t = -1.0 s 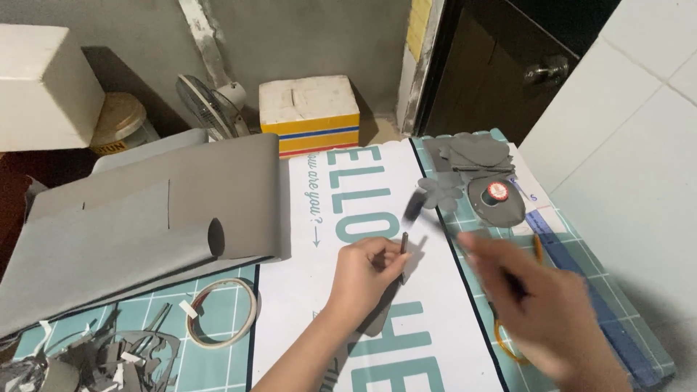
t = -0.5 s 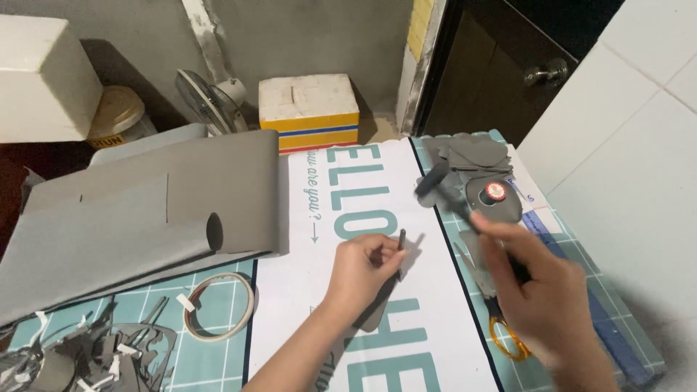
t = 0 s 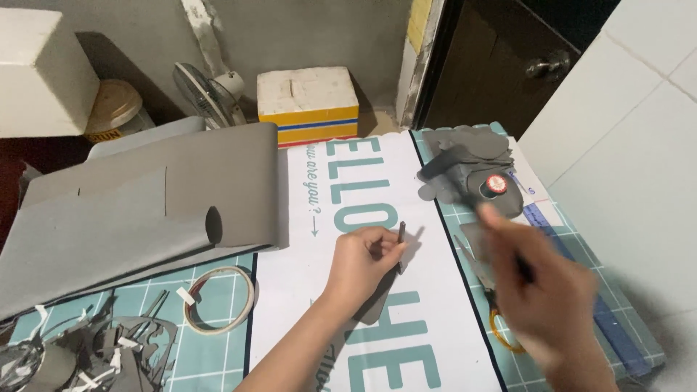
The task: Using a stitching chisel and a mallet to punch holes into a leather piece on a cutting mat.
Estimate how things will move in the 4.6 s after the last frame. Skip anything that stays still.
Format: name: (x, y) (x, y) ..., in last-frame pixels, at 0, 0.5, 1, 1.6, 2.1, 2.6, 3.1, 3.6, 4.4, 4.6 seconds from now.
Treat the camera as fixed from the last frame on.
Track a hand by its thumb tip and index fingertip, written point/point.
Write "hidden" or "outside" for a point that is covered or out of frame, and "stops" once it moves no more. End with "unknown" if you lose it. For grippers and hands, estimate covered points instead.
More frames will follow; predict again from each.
small black mallet: (468, 198) (454, 220) (440, 228) (428, 188) (443, 189) (465, 187) (448, 198) (443, 199) (428, 195) (426, 197)
metal stitching chisel: (401, 246) (401, 247) (402, 246) (402, 245) (417, 241) (425, 235) (417, 242) stops
gray oblong leather piece: (376, 296) (376, 296) (376, 296) (370, 291) (374, 292) (389, 294) stops
left hand: (403, 247)/(398, 253) (403, 247)/(400, 250) (404, 247)/(400, 248) (388, 255)/(389, 250) (383, 271)/(381, 262) (378, 268)/(376, 264) (371, 268)/(372, 264) stops
right hand: (488, 246)/(475, 223) (493, 246)/(481, 224) (475, 254)/(462, 230) (399, 244)/(425, 233) (415, 249)/(436, 232) (416, 243)/(445, 223) (402, 247)/(426, 229) (401, 251)/(425, 229) stops

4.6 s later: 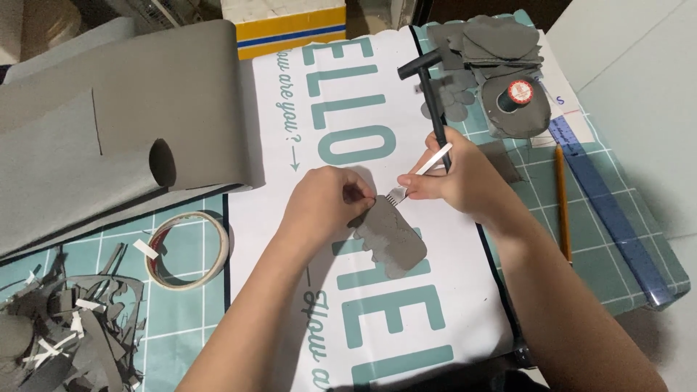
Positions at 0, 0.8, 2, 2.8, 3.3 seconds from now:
small black mallet: (433, 109) (406, 98) (464, 178) (471, 176) (473, 176)
metal stitching chisel: (420, 172) (412, 173) (398, 190) stops
left hand: (366, 206)/(367, 201) (375, 207)/(375, 194) (408, 201)/(383, 209) stops
right hand: (404, 186)/(429, 154) (401, 186)/(418, 157) (508, 232)/(483, 179) (506, 234)/(493, 188) (515, 233)/(503, 192)

